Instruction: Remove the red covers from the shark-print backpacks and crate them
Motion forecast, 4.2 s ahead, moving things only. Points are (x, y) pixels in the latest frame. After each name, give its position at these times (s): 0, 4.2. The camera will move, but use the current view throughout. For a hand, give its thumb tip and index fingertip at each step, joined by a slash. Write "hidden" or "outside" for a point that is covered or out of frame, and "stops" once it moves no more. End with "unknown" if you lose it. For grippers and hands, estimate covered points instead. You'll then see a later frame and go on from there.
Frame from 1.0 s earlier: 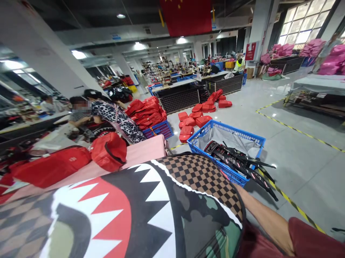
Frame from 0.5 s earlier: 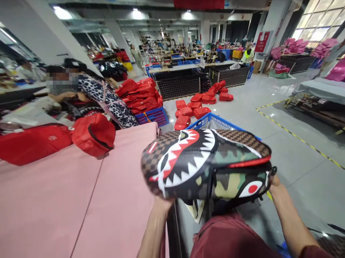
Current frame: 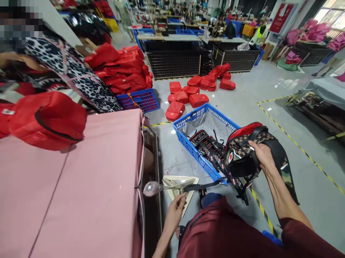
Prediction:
shark-print checkered camo backpack: (253, 156) (164, 192)
left hand: (186, 195)/(186, 194) outside
right hand: (248, 141)/(254, 149) outside/(65, 254)

